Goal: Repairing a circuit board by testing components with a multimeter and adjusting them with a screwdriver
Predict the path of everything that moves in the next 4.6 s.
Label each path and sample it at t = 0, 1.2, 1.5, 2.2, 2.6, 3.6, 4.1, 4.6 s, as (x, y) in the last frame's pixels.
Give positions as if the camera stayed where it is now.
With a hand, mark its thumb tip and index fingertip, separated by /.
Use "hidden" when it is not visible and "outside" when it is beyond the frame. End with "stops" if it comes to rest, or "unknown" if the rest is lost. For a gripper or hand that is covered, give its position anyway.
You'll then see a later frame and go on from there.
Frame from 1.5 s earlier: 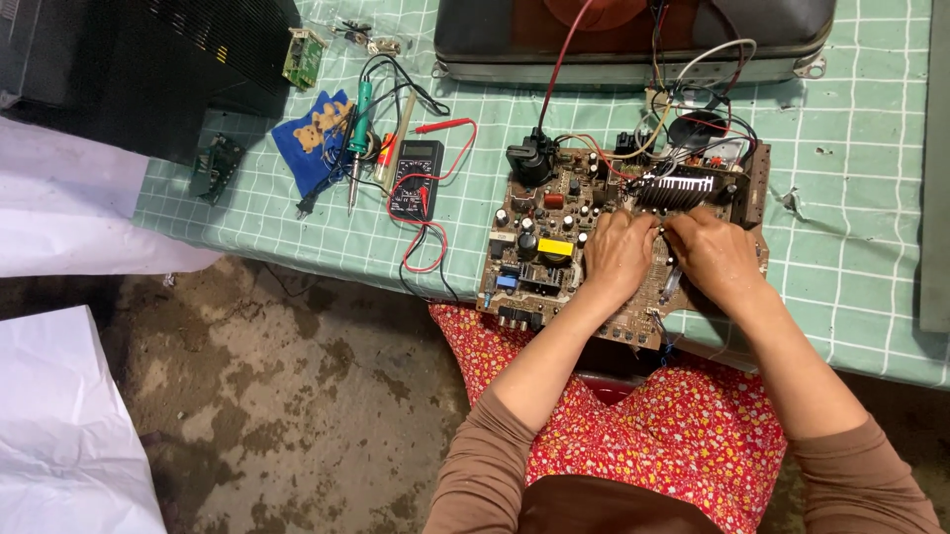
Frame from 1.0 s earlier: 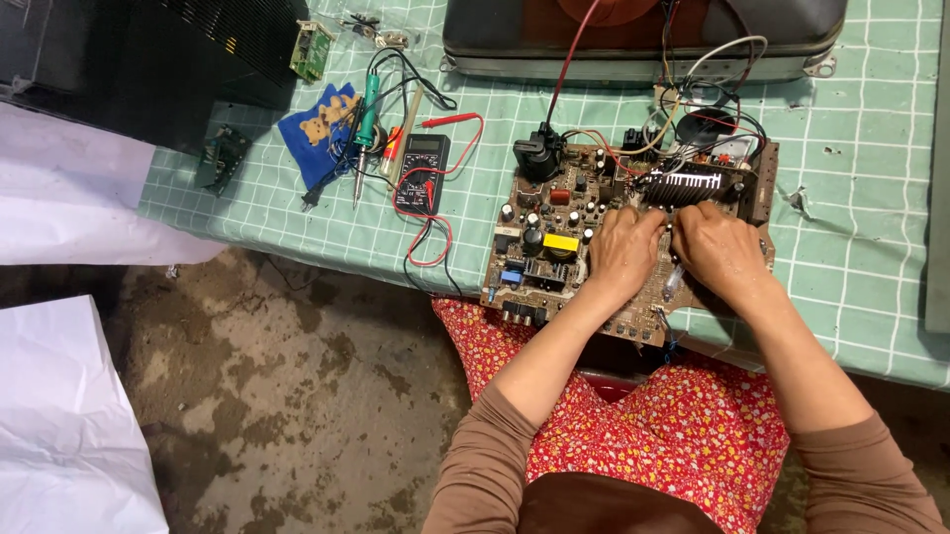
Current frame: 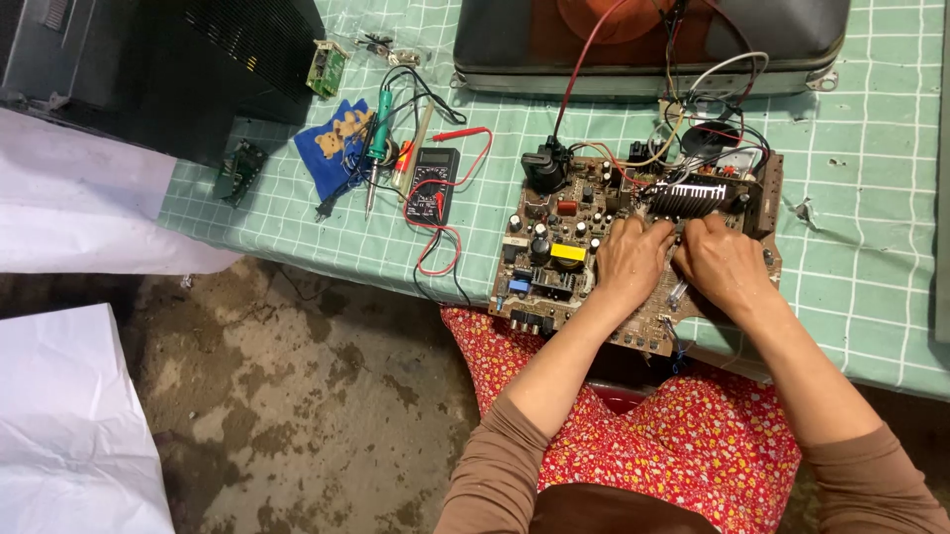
left hand: (667, 236)/(668, 231) (663, 239)/(664, 226) (663, 241)/(664, 236) (668, 243)/(672, 241) (670, 239)/(670, 237) (667, 239)/(670, 231) (679, 267)/(677, 255) (655, 296)/(659, 284)
right hand: (686, 243)/(702, 243) (691, 245)/(692, 237) (697, 248)/(700, 243) (689, 237)/(696, 241) (689, 234)/(698, 240) (733, 258)/(714, 246) (719, 273)/(722, 257) (666, 303)/(680, 269)

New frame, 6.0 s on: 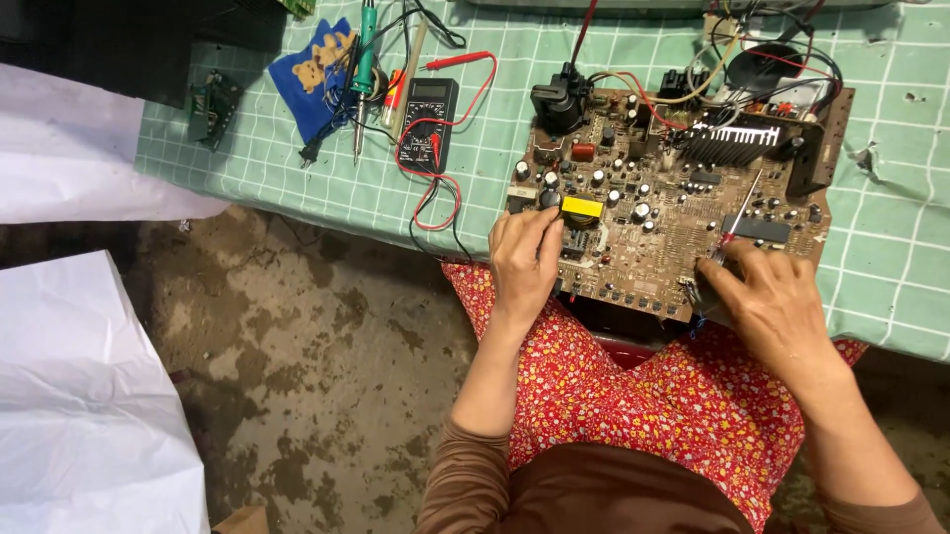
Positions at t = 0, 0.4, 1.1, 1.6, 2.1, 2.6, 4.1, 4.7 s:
screwdriver with clear and red handle: (732, 231) (731, 234) (722, 254) (691, 197) (665, 180) (676, 175) (742, 188) (783, 213)
left hand: (559, 223)/(556, 209) (532, 240)/(529, 224) (550, 237)/(539, 218) (560, 222)/(548, 198) (557, 228)/(551, 207) (549, 229)/(546, 210) (632, 168)/(635, 176) (599, 167)/(602, 166)
right hand: (744, 282)/(709, 255) (734, 283)/(715, 257) (760, 280)/(779, 275) (724, 231)/(736, 218) (696, 205)/(707, 190) (702, 198)/(708, 182) (762, 205)/(768, 201) (805, 236)/(820, 226)

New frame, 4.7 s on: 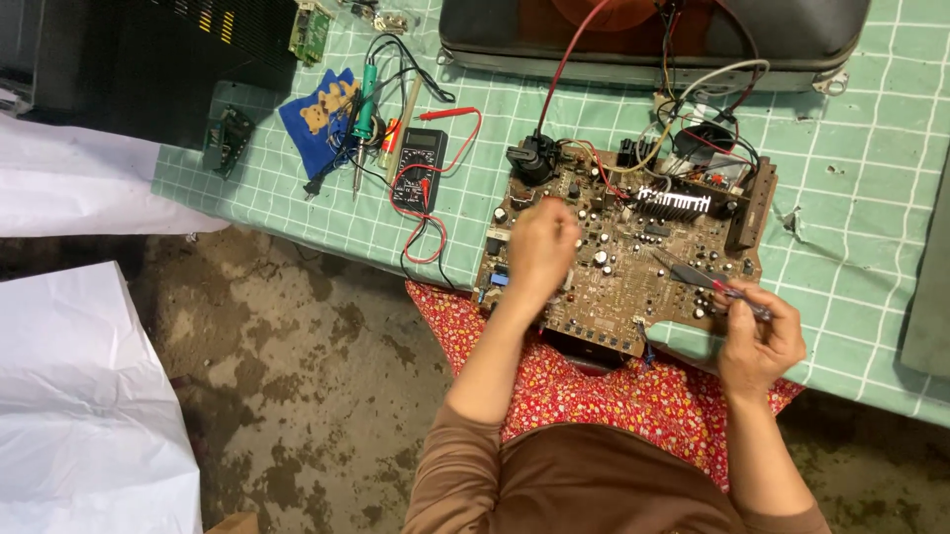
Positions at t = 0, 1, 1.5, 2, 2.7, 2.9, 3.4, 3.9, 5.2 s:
screwdriver with clear and red handle: (714, 285) (696, 289) (655, 265) (656, 264) (651, 263) (652, 261) (637, 260) (601, 254) (587, 225)
left hand: (566, 226)/(568, 227) (360, 272)/(355, 261) (524, 252)/(528, 236) (599, 250)/(610, 223) (564, 240)/(557, 218) (564, 239)/(556, 222) (549, 239)/(549, 223) (518, 243)/(514, 228) (516, 221)/(522, 207)
right hand: (741, 298)/(752, 291) (719, 303)/(728, 298) (667, 282)/(672, 271) (671, 283)/(675, 268) (668, 279)/(672, 263) (667, 275)/(671, 260) (653, 272)/(653, 260) (616, 266)/(615, 254) (608, 234)/(604, 223)

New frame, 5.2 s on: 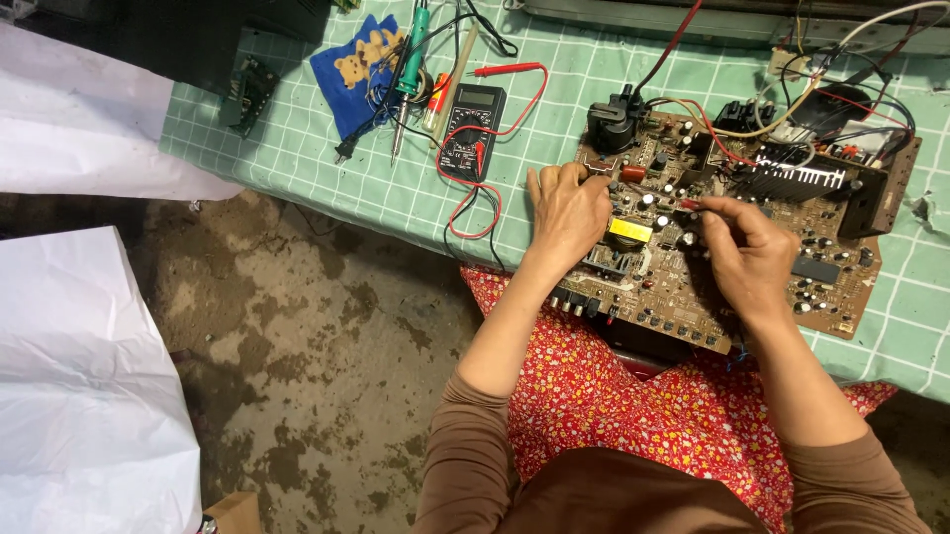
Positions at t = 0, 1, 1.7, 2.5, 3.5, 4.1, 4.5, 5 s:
screwdriver with clear and red handle: (684, 203) (673, 203) (682, 198) (746, 233) (783, 260) (796, 265) (785, 263) (788, 270)
left hand: (600, 195)/(606, 180) (594, 190)/(591, 180) (568, 192)/(571, 170) (616, 180)/(624, 180) (620, 184)/(621, 192) (504, 149)/(504, 157) (398, 234)/(379, 203) (560, 152)/(557, 152)
right hand: (710, 214)/(707, 201) (694, 217)/(692, 201) (711, 209)/(708, 195) (773, 247)/(778, 232) (812, 277)/(822, 260) (826, 281)/(837, 264) (811, 280)/(820, 263) (817, 283)/(824, 270)

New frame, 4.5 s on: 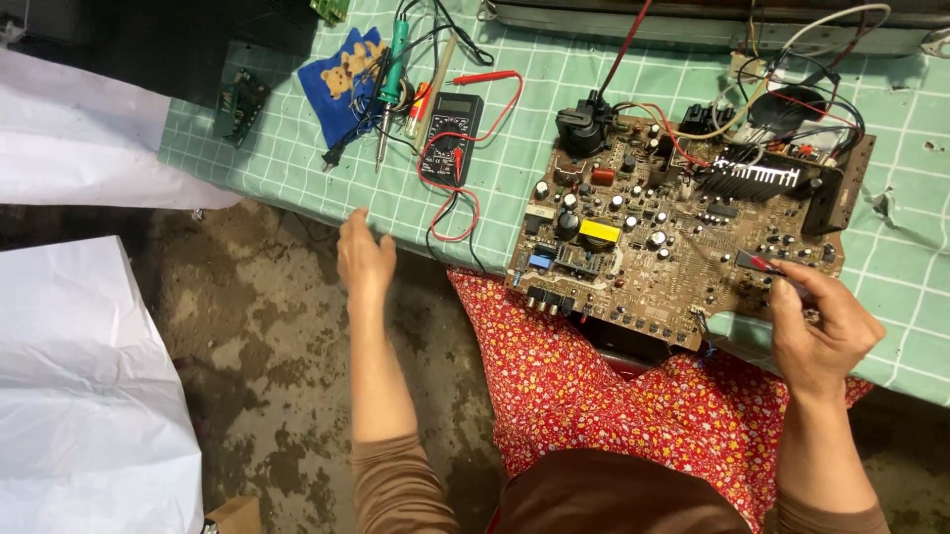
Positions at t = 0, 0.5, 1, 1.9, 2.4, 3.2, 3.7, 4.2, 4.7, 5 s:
screwdriver with clear and red handle: (756, 263) (760, 269) (765, 276) (765, 285) (738, 281) (737, 283) (727, 284) (725, 283) (714, 291) (709, 280)
left hand: (383, 241)/(363, 212) (537, 158)/(535, 158) (534, 140)/(536, 149) (628, 228)/(632, 227) (676, 263)/(678, 244) stops
right hand: (781, 279)/(789, 262) (789, 282)/(794, 269) (794, 293)/(801, 279) (789, 304)/(799, 290) (755, 297)/(759, 288) (756, 288)/(760, 281) (742, 286)/(746, 284) (740, 282)/(742, 282) (733, 291)/(736, 296) (711, 286)/(722, 290)

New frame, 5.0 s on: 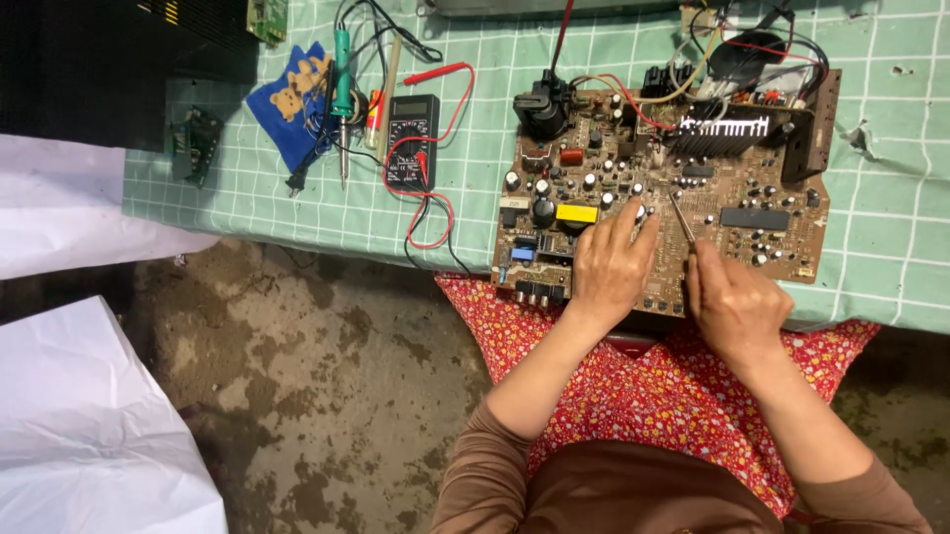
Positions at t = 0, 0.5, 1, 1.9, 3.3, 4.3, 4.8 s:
screwdriver with clear and red handle: (692, 242) (693, 257) (689, 258) (677, 245) (689, 249) (790, 280) (838, 267)
left hand: (652, 231)/(650, 211) (651, 233)/(651, 212) (650, 233)/(648, 211) (645, 232)/(645, 211) (652, 235)/(650, 214) (677, 231)/(681, 209) (710, 222)/(720, 204)
right hand: (695, 247)/(707, 249) (708, 256)/(709, 256) (703, 253)/(704, 249) (687, 252)/(695, 249) (700, 251)/(701, 245) (801, 291)/(804, 271) (844, 277)/(855, 264)

